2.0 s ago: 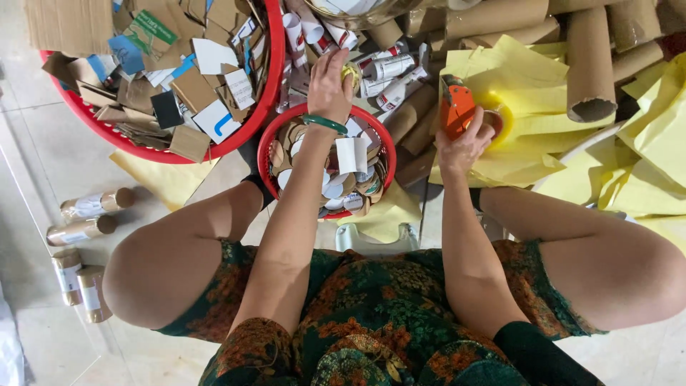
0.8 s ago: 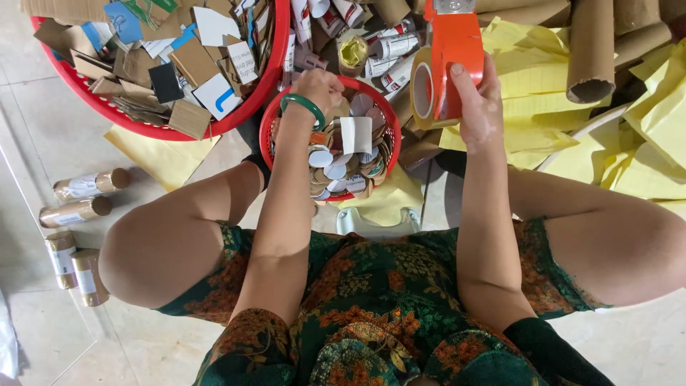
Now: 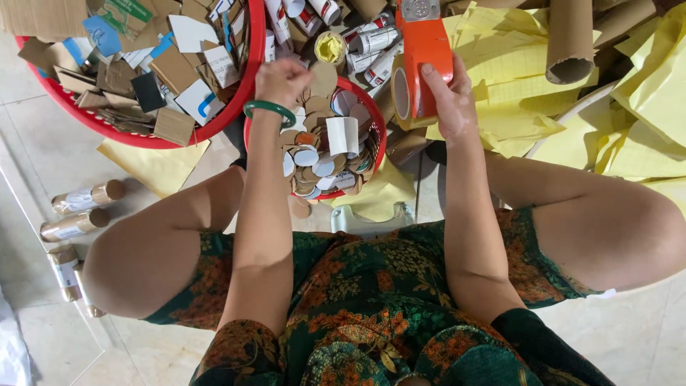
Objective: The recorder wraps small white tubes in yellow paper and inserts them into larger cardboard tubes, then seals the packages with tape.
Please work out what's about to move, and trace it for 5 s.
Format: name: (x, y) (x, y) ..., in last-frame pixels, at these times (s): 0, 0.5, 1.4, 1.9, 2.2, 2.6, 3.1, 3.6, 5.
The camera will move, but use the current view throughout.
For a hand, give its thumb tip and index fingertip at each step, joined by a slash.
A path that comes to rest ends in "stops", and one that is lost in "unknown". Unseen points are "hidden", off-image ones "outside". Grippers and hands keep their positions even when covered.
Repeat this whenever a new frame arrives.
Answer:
orange tape dispenser: (422, 62) (419, 68) (375, 61) (389, 61) (419, 66) (381, 70) (378, 72) (406, 55) (388, 64)
round cardboard cap: (322, 78) (332, 49) hidden hidden (328, 52) stops
left hand: (312, 77)/(306, 79) (316, 46)/(308, 49) (317, 15)/(328, 18) (299, 13)/(301, 13) (286, 19)/(283, 22) (311, 44)/(308, 44) (346, 65)/(317, 40) (321, 73)/(330, 8) (304, 39)/(302, 40)
right hand: (427, 67)/(442, 48) (422, 74)/(435, 53) (385, 90)/(386, 42) (399, 82)/(401, 40) (424, 83)/(435, 47) (378, 87)/(389, 53) (375, 88)/(385, 55) (407, 67)/(418, 31) (404, 88)/(395, 57)

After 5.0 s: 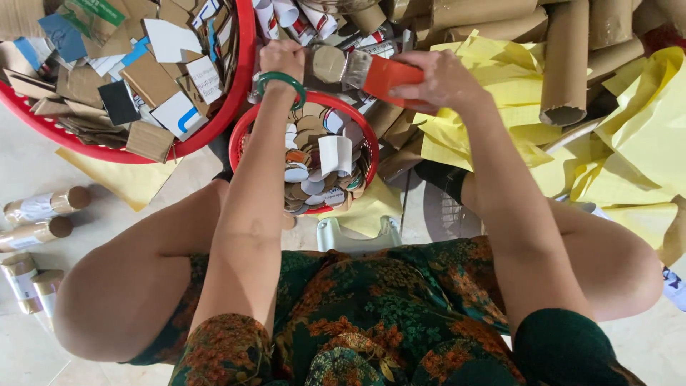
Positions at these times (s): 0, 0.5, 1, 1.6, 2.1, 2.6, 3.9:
orange tape dispenser: (388, 78) (381, 79) (389, 68) outside outside (506, 15) (506, 15)
cardboard tube with yellow paper inside: (327, 66) (337, 59) (327, 59) (359, 56) (386, 54) (370, 26) (313, 129)
round cardboard cap: (328, 62) (338, 55) hidden hidden hidden outside (312, 82)
white shipping label: (336, 154) (336, 154) (336, 154) (336, 154) (336, 154) (336, 154) (342, 126)
left hand: (302, 46)/(300, 47) (354, 58)/(323, 32) (328, 59)/(321, 39) (342, 24)/(338, 23) (363, 16)/(361, 16) (379, 3)/outside (335, 97)/(296, 72)
right hand: (404, 104)/(396, 72) (382, 97)/(390, 63) (370, 104)/(383, 56) (496, 1)/outside (448, 18)/outside (360, 92)/(373, 48) (363, 130)/(358, 125)

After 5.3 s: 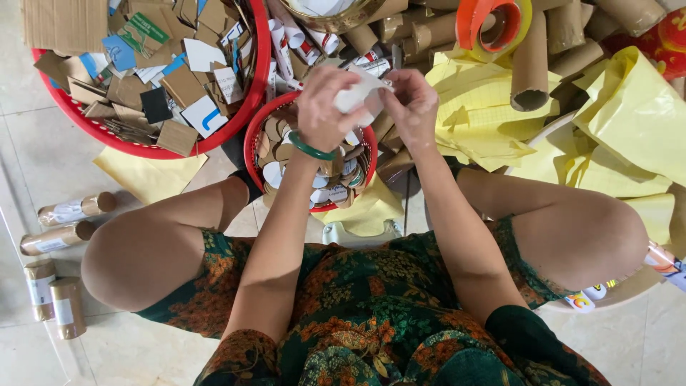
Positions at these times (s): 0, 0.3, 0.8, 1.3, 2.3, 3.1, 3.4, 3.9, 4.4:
cardboard tube with yellow paper inside: (331, 159) (331, 159) (331, 159) (331, 159) (331, 159) (331, 159) (331, 159) (331, 159) (324, 133)
white shipping label: (361, 94) (377, 111) (353, 110) (344, 131) (400, 63) (397, 67) (375, 76) (433, 109) (392, 72)
white label backing paper: hidden hidden hidden hidden hidden hidden (356, 85) (303, 67) hidden
left hand: (359, 86)/(346, 75) (376, 162)/(387, 76) (348, 99)/(351, 98) (342, 120)/(345, 116) (369, 95)/(370, 89) (363, 97)/(365, 94) (337, 85)/(339, 80) (279, 69)/(282, 65) (352, 123)/(335, 115)
right hand: (381, 91)/(384, 84) (396, 86)/(394, 77) (384, 100)/(384, 99) (382, 122)/(380, 120) (378, 97)/(382, 96) (376, 100)/(377, 99) (398, 92)/(399, 89) (451, 109)/(451, 107) (396, 82)/(407, 64)

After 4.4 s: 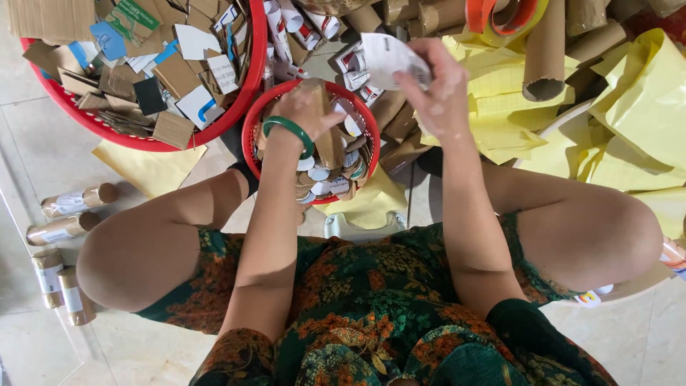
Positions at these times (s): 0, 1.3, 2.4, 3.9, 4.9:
cardboard tube with yellow paper inside: (323, 124) (353, 89) (384, 86) (342, 90) (330, 52)
round cardboard cap: (311, 86) (331, 30) (389, 31) (290, 96) hidden
white shipping label: (393, 61) (374, 90) (377, 113) hidden (336, 31)
left hand: (352, 114)/(335, 106) (321, 81)/(351, 67) (357, 85)/(378, 90) (378, 91)/(379, 55) (367, 70)/(377, 66)
right hand: (398, 71)/(409, 52) (379, 86)/(392, 70) (369, 82)/(413, 32) (396, 74)/(402, 60) (423, 49)/(415, 46)

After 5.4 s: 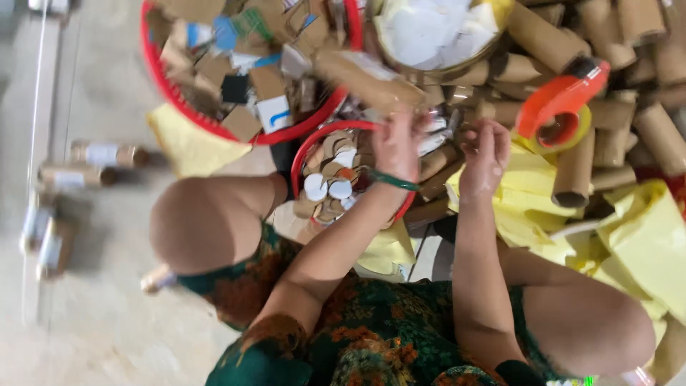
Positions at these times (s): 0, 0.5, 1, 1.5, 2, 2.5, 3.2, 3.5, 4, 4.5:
cardboard tube with yellow paper inside: (370, 81) (96, 137) (113, 54) stops
white shipping label: (370, 66) (291, 55) (190, 41) stops
empty cardboard tube: hidden (472, 74) (472, 74) (472, 74) (461, 86) (476, 108) (458, 116) stops
red and white sticker roll: hidden hidden hidden hidden hidden hidden hidden hidden (434, 134) (419, 131)
left hand: (403, 107)/(400, 95) (395, 98)/(382, 77) (396, 110)/(388, 97) (392, 109)/(388, 99) (371, 99)/(369, 92) (387, 98)/(388, 89) (382, 108)/(383, 102) (398, 106)/(398, 97) (441, 161)/(439, 137) (421, 156)/(417, 145)
right hand: (484, 127)/(483, 125) (485, 129)/(484, 128) (453, 120)/(450, 121) (466, 96)/(491, 86) (459, 108)/(464, 101) (507, 120)/(499, 126) (441, 143)/(444, 134) (438, 144)/(447, 133) (457, 128)/(465, 111) (466, 108)/(475, 103)

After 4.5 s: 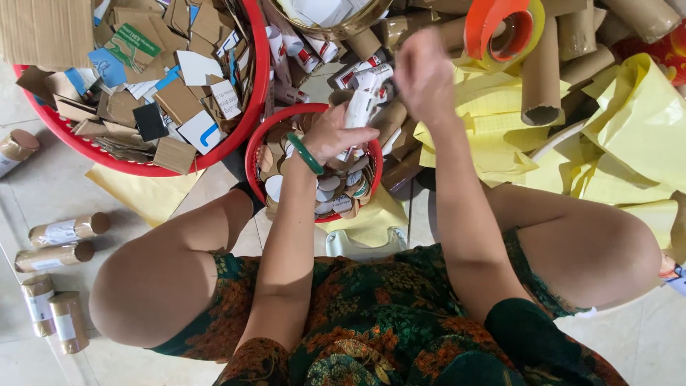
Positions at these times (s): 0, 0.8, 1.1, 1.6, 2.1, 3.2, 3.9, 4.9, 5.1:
red and white sticker roll: (362, 103) (330, 83) (339, 73) (344, 75) (339, 95) (381, 87) (423, 125) (360, 101) (369, 99)
curled white shipping label: (370, 84) (337, 70) (345, 56) (336, 78) (372, 35) hidden hidden hidden hidden
yellow paper sheet: hidden (486, 128) (486, 128) (486, 128) (486, 128) (486, 128) (486, 128) (415, 71) (425, 87)
left hand: (373, 130)/(367, 117) (343, 83)/(332, 76) (350, 86)/(324, 65) (365, 92)/(340, 61) (354, 104)/(354, 93) (386, 100)/(372, 74) (433, 132)/(426, 117) (346, 100)/(370, 80) (360, 99)/(369, 80)
right hand: (399, 61)/(405, 54) (371, 42)/(362, 29) (349, 67)/(347, 38) (359, 73)/(364, 35) (400, 25)/(395, 17) (386, 80)/(390, 52) (479, 120)/(500, 132) (460, 94)/(431, 81) (466, 87)/(441, 69)

